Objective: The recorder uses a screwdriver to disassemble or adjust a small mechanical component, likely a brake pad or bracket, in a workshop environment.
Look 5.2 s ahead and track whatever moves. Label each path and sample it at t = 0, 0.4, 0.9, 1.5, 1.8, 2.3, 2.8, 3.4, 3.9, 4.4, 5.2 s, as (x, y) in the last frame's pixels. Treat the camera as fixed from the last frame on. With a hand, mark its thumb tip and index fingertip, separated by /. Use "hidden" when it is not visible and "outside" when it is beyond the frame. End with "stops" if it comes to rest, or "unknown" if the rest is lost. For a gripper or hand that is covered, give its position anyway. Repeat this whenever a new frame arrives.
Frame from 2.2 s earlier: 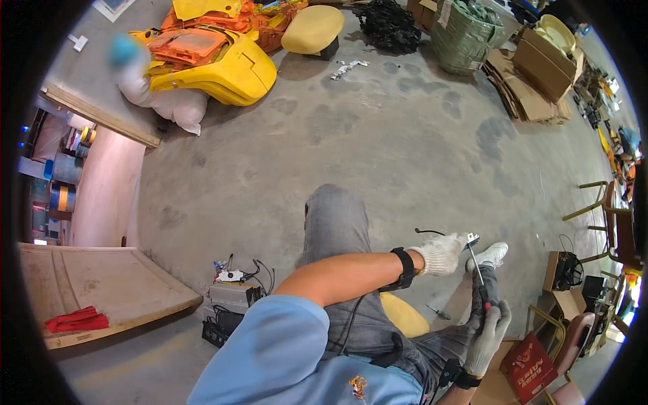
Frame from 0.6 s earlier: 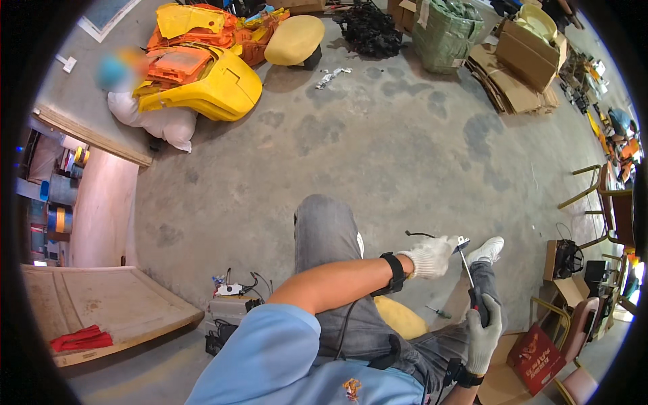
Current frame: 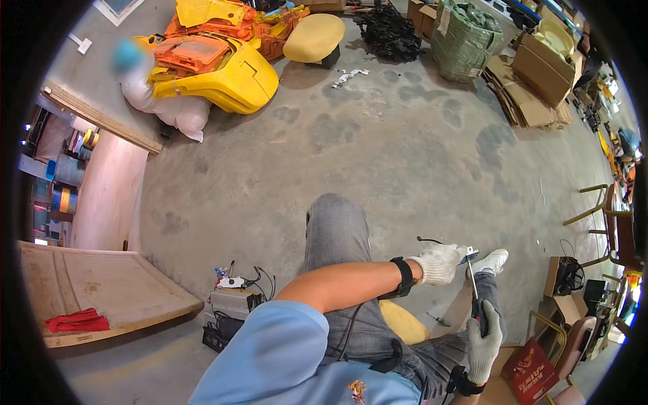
black and red handled screwdriver: (476, 300) (476, 302) (475, 304) (472, 300) (471, 300) (481, 295) (472, 298) (467, 300) (466, 298) (474, 297) (485, 282)
black oval component with white bracket and cable: (462, 256) (461, 259) (460, 262) (458, 258) (453, 256) (460, 252) (460, 255) (464, 259) (460, 255) (462, 256) (463, 272)
left hand: (449, 269)/(450, 266) (449, 268)/(458, 258) (449, 271)/(453, 262) (448, 267)/(450, 260) (449, 262)/(458, 257) (458, 260)/(469, 246) (467, 244)/(471, 249) (461, 257)/(476, 252) (473, 258)/(468, 256) (470, 262)/(469, 256) (464, 284)/(467, 278)
right hand: (474, 324)/(487, 303) (474, 325)/(487, 303) (473, 323)/(485, 304) (473, 320)/(479, 301) (471, 318)/(477, 302) (480, 308)/(471, 297) (462, 305)/(458, 295) (454, 301)/(455, 297) (455, 297)/(456, 297) (464, 291)/(462, 287) (471, 274)/(485, 263)

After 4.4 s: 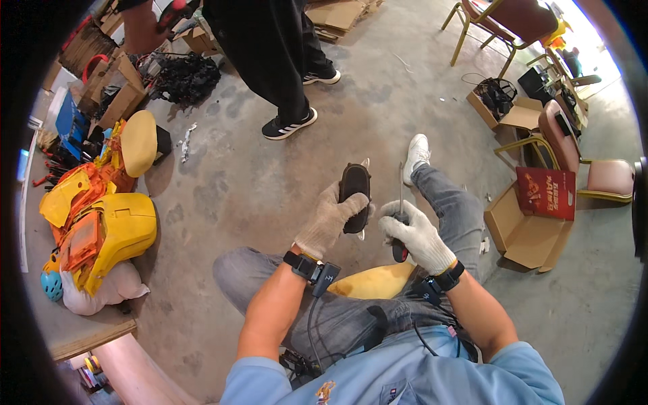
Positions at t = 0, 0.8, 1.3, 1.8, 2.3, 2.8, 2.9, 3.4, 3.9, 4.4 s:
black and red handled screwdriver: (401, 216) (399, 194) (410, 213) (431, 200) (430, 211) (424, 209) (425, 202) (383, 244) (399, 231) (376, 237)
black oval component with white bracket and cable: (354, 197) (370, 208) (378, 206) (388, 186) (394, 195) (395, 217) (394, 219) (363, 200) (388, 207) (355, 206)
left hand: (364, 196)/(364, 189) (376, 219)/(380, 207) (374, 197)/(373, 193) (357, 188)/(363, 181) (374, 195)/(379, 201) (402, 235)/(391, 208) (400, 240)/(396, 224) (361, 195)/(368, 191) (350, 202)/(347, 198) (358, 206)/(356, 206)
right hand: (384, 222)/(384, 218) (376, 203)/(387, 178) (399, 181)/(395, 183) (420, 183)/(419, 178) (418, 189)/(417, 174) (411, 217)/(403, 203) (409, 211)/(401, 197) (365, 223)/(363, 225) (387, 216)/(386, 225) (362, 226)/(357, 229)

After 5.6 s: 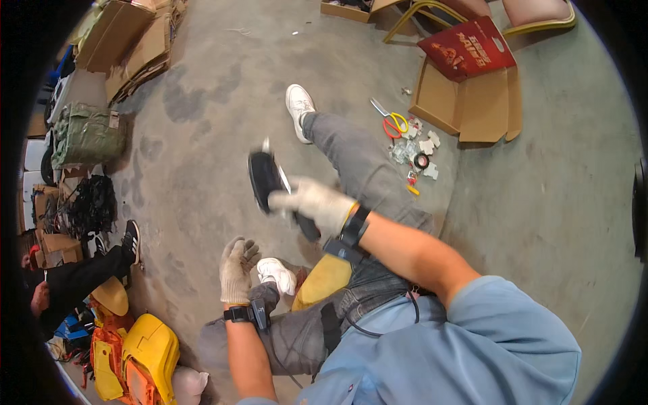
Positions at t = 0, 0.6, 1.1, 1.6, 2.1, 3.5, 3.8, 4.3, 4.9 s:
black and red handled screwdriver: (298, 208) (305, 224) (196, 265) (261, 165) (263, 184) (276, 191) (276, 193) (280, 193) (290, 196)
black oval component with white bracket and cable: (266, 181) (225, 167) (244, 403) (369, 357) (379, 357) (360, 341) (364, 341) (358, 360) (359, 354)
left hand: (239, 242)/(242, 237) (199, 264)/(189, 225) (246, 402)/(243, 399) (358, 362)/(358, 360) (375, 355)/(375, 353) (358, 338)/(366, 335) (365, 341)/(366, 338) (352, 364)/(354, 362) (372, 319)/(377, 315)
right hand: (275, 200)/(275, 198) (233, 212)/(226, 204) (189, 281)/(185, 265) (245, 171)/(252, 171) (253, 189)/(257, 190) (261, 198)/(264, 195) (264, 197)/(270, 196) (267, 195)/(272, 195) (272, 201)/(279, 199)

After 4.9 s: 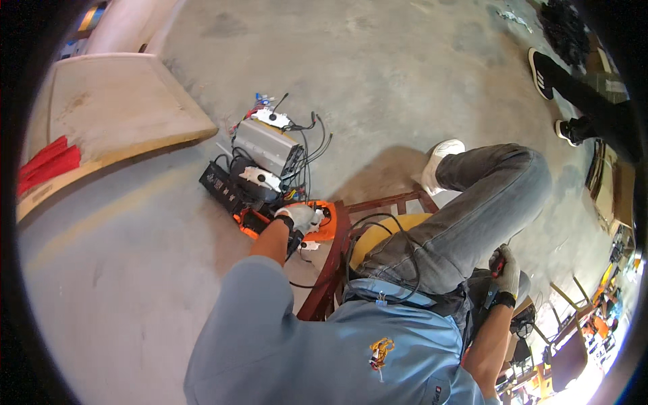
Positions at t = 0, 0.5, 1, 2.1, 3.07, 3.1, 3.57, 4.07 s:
black and red handled screwdriver: (499, 259) (496, 251) (499, 248) (517, 308) (517, 286) (518, 285) (526, 288) (516, 280)
black oval component with white bracket and cable: (317, 218) hidden hidden (535, 291) (522, 250) (524, 250) (534, 260) (523, 243)
left hand: (314, 222)/(312, 225) (308, 224)/(310, 213) (334, 155)/(329, 161) (567, 275)/(569, 268) (529, 250)/(533, 250) (530, 250)/(534, 252) (526, 267)/(536, 271) (544, 225)/(539, 239)
right hand: (506, 243)/(501, 246) (499, 237)/(496, 238) (505, 244)/(505, 235) (536, 298)/(527, 288) (516, 280)/(511, 275) (517, 280)/(512, 275) (524, 275)/(520, 273) (512, 268)/(519, 267)

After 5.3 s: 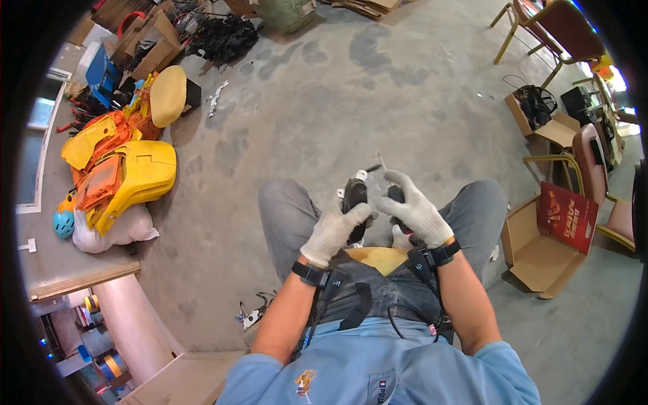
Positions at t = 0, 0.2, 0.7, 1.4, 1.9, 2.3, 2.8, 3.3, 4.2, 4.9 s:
black and red handled screwdriver: (394, 190) (400, 190) (404, 182) (397, 184) (396, 184) (394, 188) (391, 192) (389, 191) (387, 197) (397, 189)
black oval component with white bracket and cable: (355, 208) (337, 201) (344, 194) (346, 191) (346, 191) (345, 189) (344, 199) (343, 199) (341, 203) (350, 196)
left hand: (369, 209)/(367, 197) (346, 193)/(346, 186) (350, 190)/(356, 200) (358, 198)/(342, 164) (357, 200)/(344, 164) (354, 204)/(351, 168) (353, 208)/(338, 174) (352, 211)/(339, 174) (349, 219)/(342, 180) (355, 211)/(347, 175)
right hand: (383, 205)/(381, 190) (398, 205)/(407, 178) (412, 207)/(410, 187) (417, 194)/(414, 182) (417, 193)/(413, 182) (413, 196)/(409, 191) (410, 189)/(404, 199) (407, 189)/(400, 200) (400, 201)/(398, 213) (418, 185)/(407, 189)

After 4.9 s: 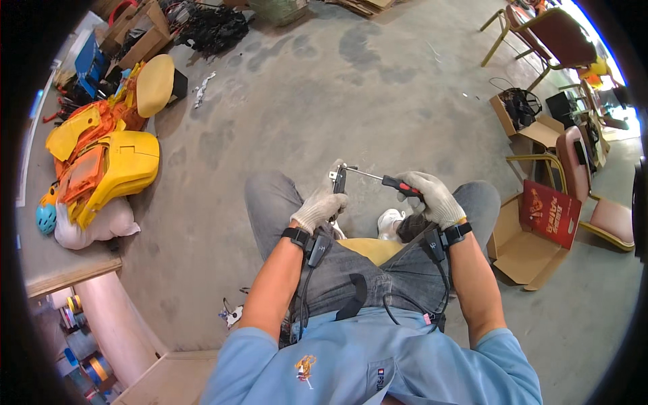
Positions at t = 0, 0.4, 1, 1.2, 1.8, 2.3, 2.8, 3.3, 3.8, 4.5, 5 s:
black and red handled screwdriver: (386, 180) (384, 176) (387, 175) (388, 175) (388, 174) (388, 174) (387, 176) (389, 176) (390, 174) stops
left hand: (343, 202)/(335, 167) (344, 202)/(333, 167) (345, 205)/(334, 171) (346, 206)/(336, 173) (347, 204)/(335, 170) (346, 205)/(336, 167) (345, 203)/(336, 163) (345, 204)/(337, 170) (344, 204)/(335, 167) (345, 204)/(341, 199) (349, 205)/(339, 169)
right hand: (407, 176)/(396, 181) (403, 182)/(396, 177) (413, 175)/(408, 171) (409, 174)/(405, 167) (419, 164)/(412, 164) (416, 169)/(409, 168) (411, 180)/(406, 177) (412, 179)/(409, 177) (415, 173)/(411, 174) (419, 172)/(418, 161) (423, 171)/(417, 164)

